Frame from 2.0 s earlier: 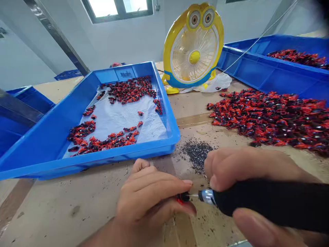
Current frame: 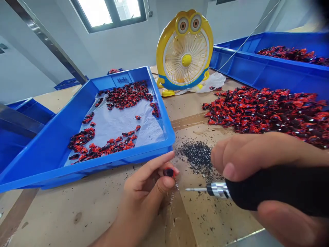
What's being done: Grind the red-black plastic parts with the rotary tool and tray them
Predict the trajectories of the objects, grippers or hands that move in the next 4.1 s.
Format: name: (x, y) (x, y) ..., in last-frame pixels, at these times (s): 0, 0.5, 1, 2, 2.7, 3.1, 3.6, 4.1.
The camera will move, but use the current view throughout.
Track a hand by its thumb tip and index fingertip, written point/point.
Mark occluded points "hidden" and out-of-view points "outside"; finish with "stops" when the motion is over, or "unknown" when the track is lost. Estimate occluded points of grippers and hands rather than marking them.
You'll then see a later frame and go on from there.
black rotary tool: hidden hidden (259, 196) hidden (244, 197) (239, 190) (235, 183) (284, 172)
red-black plastic part: (170, 174) (175, 186) (179, 189) (185, 195) (184, 193) (183, 192) (182, 190) (182, 190)
left hand: (177, 174)/(176, 157) (183, 187)/(179, 179) (187, 196)/(175, 186) (198, 201)/(189, 194) (199, 208)/(189, 195) (194, 203)/(189, 191) (190, 199)/(189, 192) (192, 200)/(186, 190)

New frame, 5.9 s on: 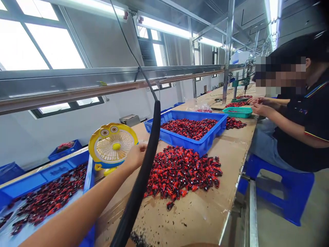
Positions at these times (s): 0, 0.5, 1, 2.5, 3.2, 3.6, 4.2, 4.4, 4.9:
left hand: (153, 152)/(151, 150) outside/(36, 246) outside outside outside outside outside outside outside

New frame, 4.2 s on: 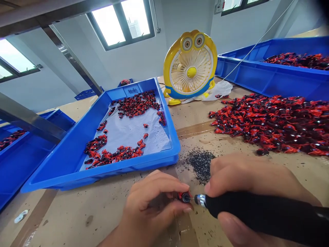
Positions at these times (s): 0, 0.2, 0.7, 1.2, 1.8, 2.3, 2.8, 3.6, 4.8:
black rotary tool: (254, 212) (253, 213) (253, 217) (252, 216) (249, 214) (250, 207) (252, 199) (273, 208) (253, 215)
left hand: (197, 208)/(193, 193) (197, 208)/(192, 192) (195, 203)/(193, 192) (197, 204)/(192, 192) (196, 203)/(195, 191) (197, 200)/(196, 192) (191, 196)/(191, 185) (195, 202)/(191, 192) (196, 201)/(193, 193)
right hand: (211, 205)/(215, 202) (201, 214)/(209, 198) (203, 215)/(211, 207) (208, 201)/(215, 205) (190, 234)/(207, 201) (190, 233)/(207, 199) (197, 243)/(215, 203) unknown

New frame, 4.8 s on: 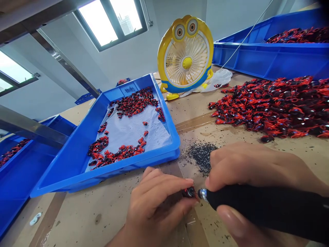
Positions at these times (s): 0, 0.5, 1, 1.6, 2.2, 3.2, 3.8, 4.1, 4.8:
black rotary tool: (257, 205) (256, 202) (254, 200) (257, 202) (255, 203) hidden (270, 201) (268, 208) (262, 212)
left hand: (198, 194)/(195, 187) (197, 193)/(194, 186) (195, 190)/(197, 186) (195, 191)/(197, 187) (196, 192)/(199, 186) (201, 200)/(193, 185) (202, 200)/(195, 187) (200, 200)/(195, 187) (198, 196)/(195, 190)
right hand: (218, 195)/(220, 201) (209, 187)/(219, 197) (191, 203)/(204, 186) (216, 188)/(220, 195) (190, 208)/(205, 188) unknown

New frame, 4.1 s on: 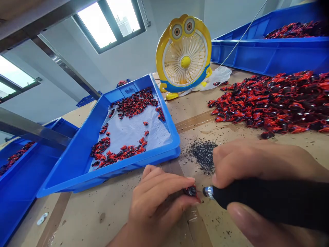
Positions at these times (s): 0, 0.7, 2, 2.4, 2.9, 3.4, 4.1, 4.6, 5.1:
black rotary tool: (262, 199) (259, 205) (257, 200) (255, 200) (255, 198) (255, 194) (271, 193) (273, 195) (270, 194)
left hand: (200, 196)/(195, 183) (198, 192)/(195, 187) (197, 189)/(199, 185) (199, 191)/(198, 185) (198, 192)/(195, 185) (197, 191)/(194, 184) (199, 194)/(193, 184) (203, 195)/(193, 185) (203, 192)/(194, 186)
right hand: (225, 198)/(220, 196) (200, 212)/(218, 199) (216, 190)/(220, 198) (203, 197)/(214, 195) (197, 198)/(207, 188) (215, 176)/(215, 192) (194, 195)/(210, 178) (218, 194)/(223, 184) (196, 196)/(211, 181)

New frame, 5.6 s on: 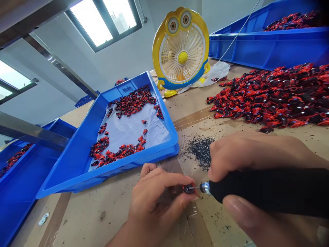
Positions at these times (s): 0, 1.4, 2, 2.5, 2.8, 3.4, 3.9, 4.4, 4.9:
black rotary tool: (260, 189) (248, 179) (248, 177) (266, 177) stops
red-black plastic part: (189, 189) (187, 186) (187, 186) (179, 179) (179, 179) (181, 181) (180, 179) stops
left hand: (195, 184)/(193, 185) (193, 183)/(190, 184) (195, 185)/(189, 182) (188, 183)/(180, 176) (189, 185)/(180, 175) (192, 187)/(183, 177) (188, 185)/(181, 175) (190, 184)/(182, 174) (187, 184)/(180, 173)
right hand: (193, 188)/(207, 178) (215, 177)/(209, 180) (192, 177)/(200, 169) (187, 175)/(197, 162) (186, 178)/(196, 161) (248, 189)/(228, 180) (236, 179)/(222, 173) (240, 189)/(221, 179) (246, 183)/(224, 177)

